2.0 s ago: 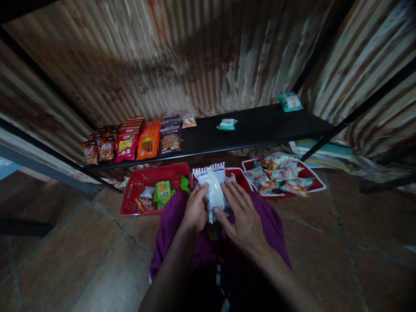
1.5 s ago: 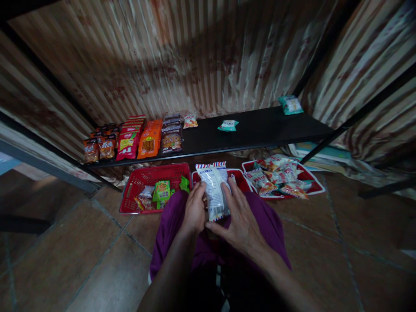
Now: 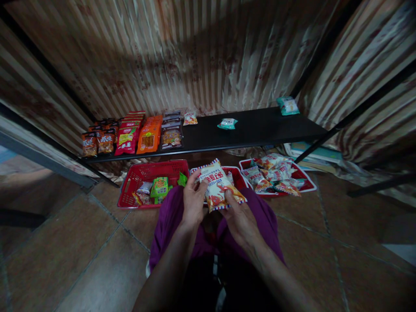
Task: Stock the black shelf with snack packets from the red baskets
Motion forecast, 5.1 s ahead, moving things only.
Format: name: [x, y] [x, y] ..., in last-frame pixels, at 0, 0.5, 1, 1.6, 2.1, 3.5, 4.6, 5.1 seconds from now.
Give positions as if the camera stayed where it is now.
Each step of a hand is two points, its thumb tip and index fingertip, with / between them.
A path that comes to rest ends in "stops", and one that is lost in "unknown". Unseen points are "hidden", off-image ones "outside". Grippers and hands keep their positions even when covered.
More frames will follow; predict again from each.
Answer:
white snack packet with striped edges: [216, 185] [214, 190] [214, 185] [215, 185] [223, 186] [195, 117] [191, 119] [191, 116]
left hand: [208, 179]/[201, 170] [204, 181]/[197, 172] [209, 179]/[206, 176] [212, 179]/[209, 176] [218, 184]/[214, 177] [195, 131]/[191, 122] stops
right hand: [227, 190]/[221, 188] [219, 198]/[216, 196] [221, 198]/[220, 194] [225, 195]/[224, 190] [230, 194]/[228, 190] [199, 125]/[199, 124] [196, 125]/[197, 123] [196, 118]/[201, 115]

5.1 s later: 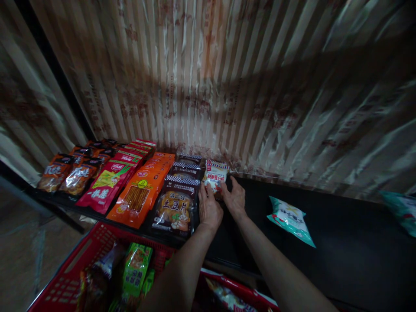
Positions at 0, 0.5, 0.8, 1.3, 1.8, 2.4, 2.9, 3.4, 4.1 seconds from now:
white snack packet with striped edges: [215, 179] [213, 177] [213, 177] [213, 177] [215, 186] [212, 188] stops
left hand: [214, 203]/[209, 184] [213, 202]/[208, 184] [213, 200]/[207, 184] [213, 199]/[208, 183] [211, 206]/[210, 190] outside/[228, 290] outside outside unknown
right hand: [222, 182]/[230, 177] [215, 174]/[226, 169] [218, 173]/[228, 165] [216, 177]/[224, 169] [241, 284]/[241, 257] outside outside outside unknown

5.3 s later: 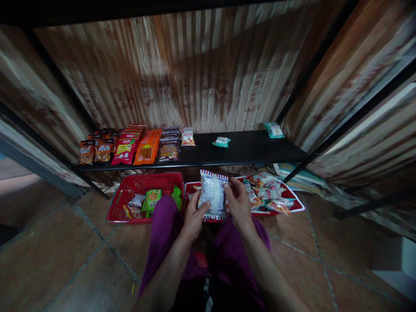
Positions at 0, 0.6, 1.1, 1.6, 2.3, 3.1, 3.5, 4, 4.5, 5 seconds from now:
white snack packet with striped edges: [213, 195] [212, 193] [210, 194] [208, 192] [207, 193] [215, 195] [217, 202] [205, 193] [205, 187] [203, 185]
left hand: [210, 202]/[206, 190] [206, 204]/[204, 188] [206, 203]/[202, 187] [205, 203]/[201, 186] [203, 203]/[202, 187] [210, 203]/[208, 190] [210, 196]/[207, 186] [196, 177]/[196, 186] [189, 172]/[190, 182] [185, 169]/[185, 180]
right hand: [226, 184]/[230, 179] [224, 186]/[228, 176] [222, 190]/[223, 185] [221, 192]/[217, 188] [220, 195]/[216, 190] [227, 182]/[236, 173] [222, 186]/[222, 186] [211, 200]/[207, 191] [216, 195]/[219, 189] [204, 204]/[204, 202]

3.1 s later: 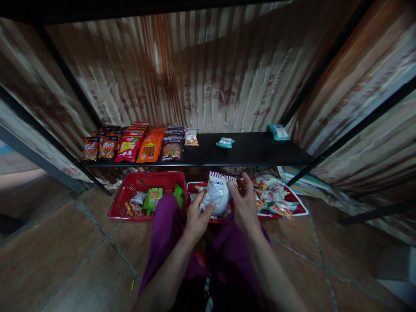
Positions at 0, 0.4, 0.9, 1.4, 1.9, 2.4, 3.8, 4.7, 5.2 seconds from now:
white snack packet with striped edges: [218, 195] [220, 202] [208, 193] [208, 186] [206, 184] [210, 180] [206, 184] [207, 192] [203, 193]
left hand: [213, 203]/[211, 190] [214, 196]/[210, 185] [199, 176]/[199, 185] [193, 171]/[193, 181] [189, 167]/[189, 178] [206, 177]/[203, 179] [201, 183]/[201, 182] [185, 175]/[183, 165] [180, 174]/[181, 175]
right hand: [231, 183]/[240, 173] [225, 186]/[225, 187] [214, 199]/[210, 191] [219, 195]/[222, 189] [208, 203]/[207, 201] [209, 198]/[209, 199] [219, 193]/[221, 191] [218, 196]/[216, 190] [220, 197]/[220, 195]

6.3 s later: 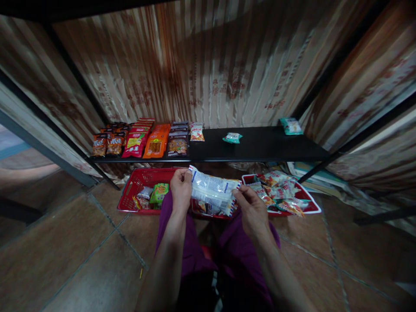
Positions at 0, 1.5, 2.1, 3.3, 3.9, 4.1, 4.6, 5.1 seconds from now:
white snack packet with striped edges: [213, 191] [209, 190] [212, 184] [218, 188] [218, 185] stops
left hand: [189, 172]/[190, 173] [187, 177]/[185, 180] [192, 175]/[189, 181] [194, 171]/[193, 178] [208, 177]/[203, 179] [208, 177]/[202, 177] [218, 184]/[211, 183] [221, 186]/[215, 187]
right hand: [234, 190]/[236, 189] [218, 205]/[216, 182] [229, 191]/[223, 195] [233, 191]/[227, 188] [236, 188]/[229, 189] [235, 188]/[229, 189] [236, 188]/[232, 189] [232, 189]/[228, 190]

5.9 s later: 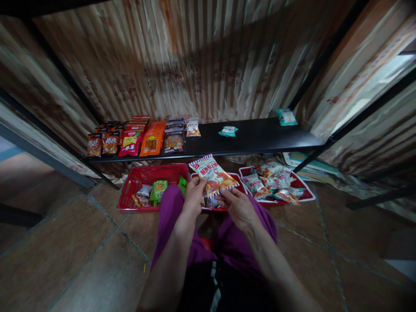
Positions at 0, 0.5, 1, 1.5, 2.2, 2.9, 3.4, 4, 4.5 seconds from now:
white snack packet with striped edges: [213, 176] [214, 176] [213, 173] [214, 168] [226, 180] [226, 187] [219, 180] [214, 173] [216, 175]
left hand: [209, 177]/[206, 180] [209, 178]/[207, 180] [209, 178]/[206, 175] [216, 181]/[208, 165] [224, 191]/[219, 173] [223, 197]/[219, 176] [217, 191]/[214, 178] [214, 185]/[210, 176] [214, 179]/[210, 171]
right hand: [218, 189]/[222, 190] [219, 188]/[222, 189] [234, 183]/[233, 183] [231, 184]/[229, 182] [243, 180]/[240, 176] [245, 178]/[241, 177] [238, 182]/[232, 178] [226, 187]/[226, 180] [226, 192]/[225, 180]

